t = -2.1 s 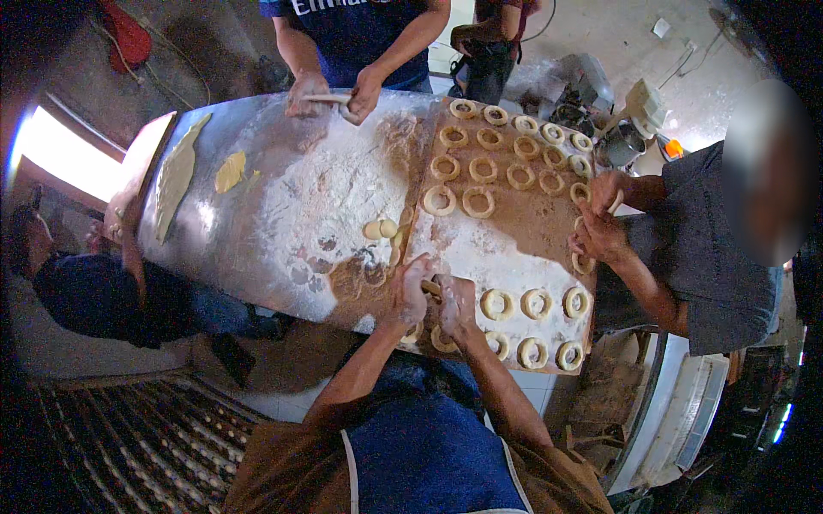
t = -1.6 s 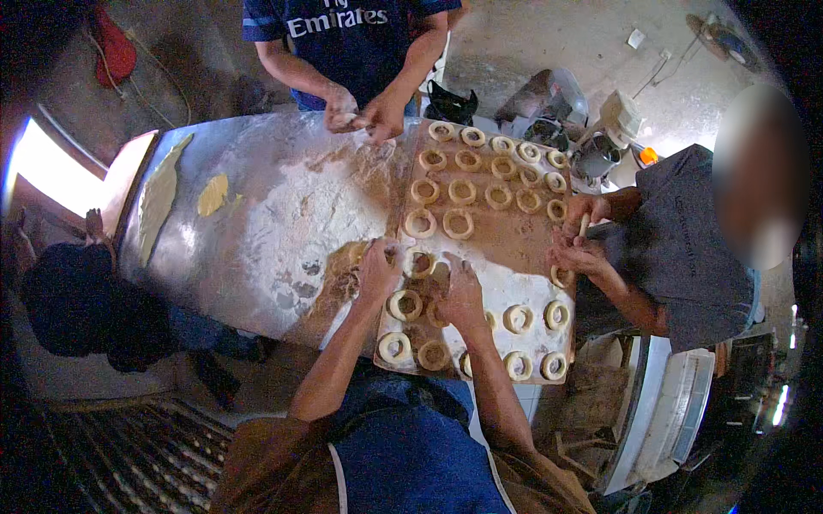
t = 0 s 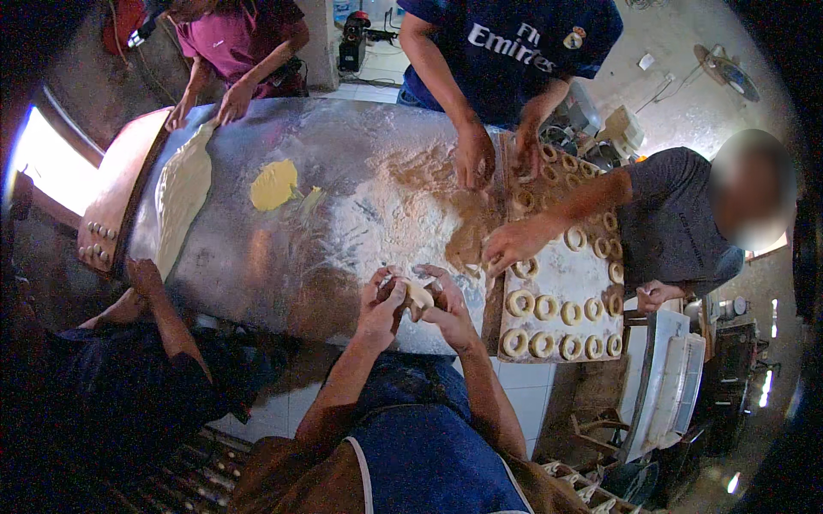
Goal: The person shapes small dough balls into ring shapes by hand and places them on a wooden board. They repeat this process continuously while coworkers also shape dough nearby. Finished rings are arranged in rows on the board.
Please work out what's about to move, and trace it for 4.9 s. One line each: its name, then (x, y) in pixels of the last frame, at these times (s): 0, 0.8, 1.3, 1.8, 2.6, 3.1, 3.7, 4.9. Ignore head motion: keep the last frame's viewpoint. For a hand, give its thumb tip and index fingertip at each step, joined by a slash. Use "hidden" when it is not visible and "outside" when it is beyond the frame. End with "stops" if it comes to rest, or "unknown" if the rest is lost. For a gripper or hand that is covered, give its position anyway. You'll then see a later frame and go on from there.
dough ring: (419, 296) (419, 295) (436, 296) (479, 303) (517, 314) (564, 311) (578, 269) (575, 269)
left hand: (407, 292)/(403, 273) (414, 288)/(412, 295) (416, 268)/(422, 282) (471, 286)/(471, 284) (514, 290)/(514, 289) (552, 293)/(549, 297) (569, 249)/(560, 247) (453, 326)/(446, 322)
right hand: (417, 303)/(421, 273) (434, 275)/(423, 305) (449, 284)/(438, 298) (489, 294)/(474, 304) (514, 323)/(501, 320) (574, 304)/(548, 308) (584, 275)/(598, 265) (610, 364)/(614, 356)

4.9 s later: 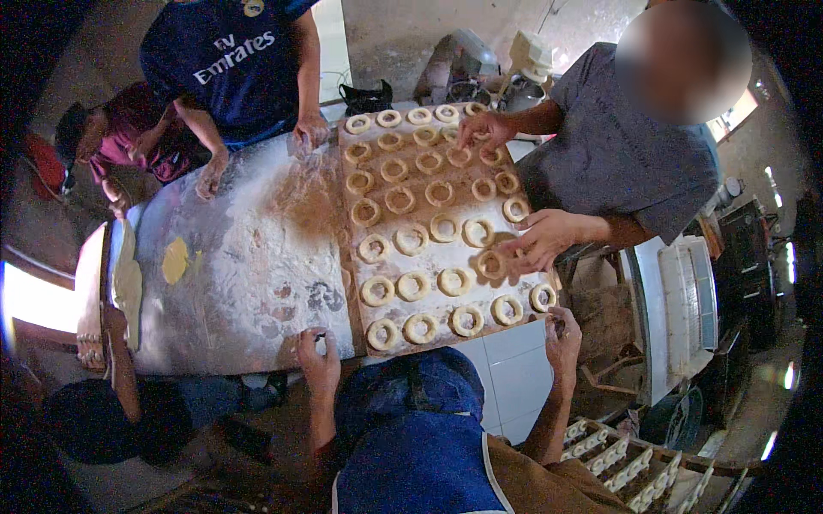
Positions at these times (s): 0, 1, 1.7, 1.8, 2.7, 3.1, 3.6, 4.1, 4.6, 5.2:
dough ring: (374, 248) (374, 248) (396, 248) (392, 297) (461, 492) hidden hidden hidden hidden hidden
dough ring: (445, 229) (445, 229) (478, 215) (473, 222) (431, 451) hidden hidden hidden hidden hidden
wooden board of dough rings: (440, 218) (437, 212) (452, 195) (433, 207) (400, 449) (386, 462) (373, 471) (369, 476) (372, 472) hidden
left hand: (327, 334)/(321, 332) (353, 328)/(353, 329) (396, 330)/(390, 327) (439, 375)/(424, 374) (499, 455)/(492, 456) (484, 437)/(477, 439) (441, 456)/(436, 450) (419, 465)/(412, 458) (421, 466)/(409, 460) (438, 494)/(419, 492)
right hand: (551, 320)/(553, 309) (562, 276)/(550, 282) (523, 240)/(499, 244) (519, 241)/(497, 245) (434, 339)/(426, 350) (366, 393)/(366, 399) (319, 425)/(323, 426) (300, 434)/(305, 435) (313, 469)/(318, 469) (326, 486)/(332, 484)

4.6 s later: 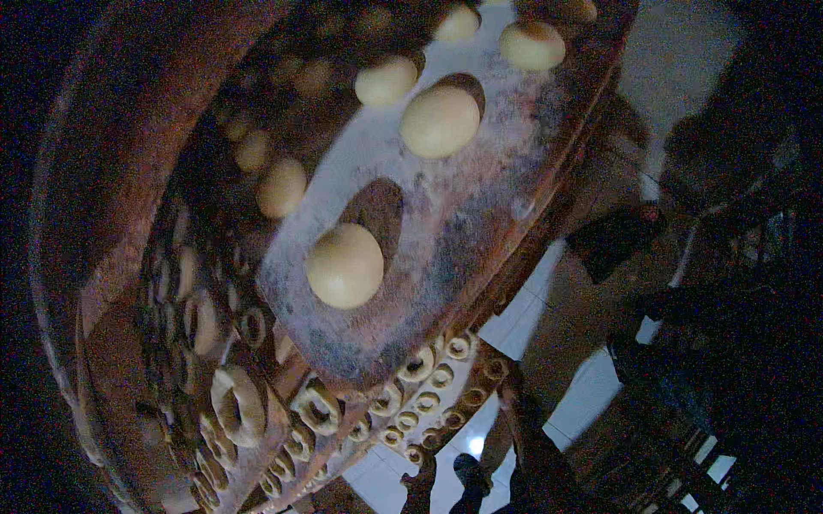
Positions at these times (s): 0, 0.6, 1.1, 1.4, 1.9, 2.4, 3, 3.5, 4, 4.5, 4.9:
left hand: (396, 448)/(412, 436) (353, 409)/(373, 398) (489, 441)/(495, 441) outside outside outside outside outside outside outside outside
right hand: (505, 360)/(498, 352) (474, 335)/(468, 330) (467, 511)/(475, 504) outside outside outside outside outside outside outside outside

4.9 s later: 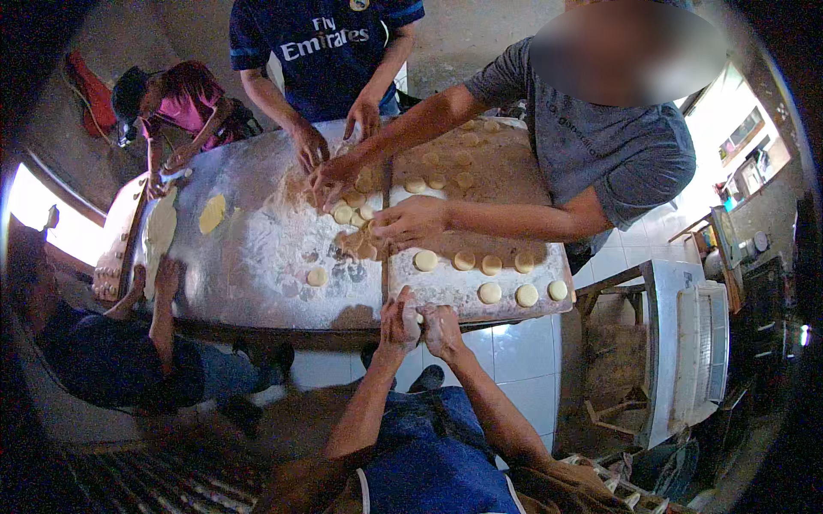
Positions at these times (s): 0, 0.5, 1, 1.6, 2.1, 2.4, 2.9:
dough ball shaped into a ring: (419, 319) (415, 318) (403, 304) (389, 302) stops
small dough ball: (426, 261) (426, 261) (426, 261) (431, 271) (323, 255) (321, 262) (317, 275)
small dough ball: (464, 261) (464, 261) (464, 261) (463, 270) (370, 243) (359, 254) (365, 267)
left hand: (390, 303)/(404, 290) (391, 300)/(404, 296) (401, 294)/(394, 288) (431, 274)/(423, 255) (333, 253)/(328, 244) (350, 252)/(354, 250) (354, 278)/(353, 256)
right hand: (419, 307)/(418, 319) (418, 313)/(417, 322) (433, 307)/(453, 282) (457, 274)/(463, 263) (372, 244)/(377, 240) (362, 261)/(376, 245) (378, 252)/(380, 260)

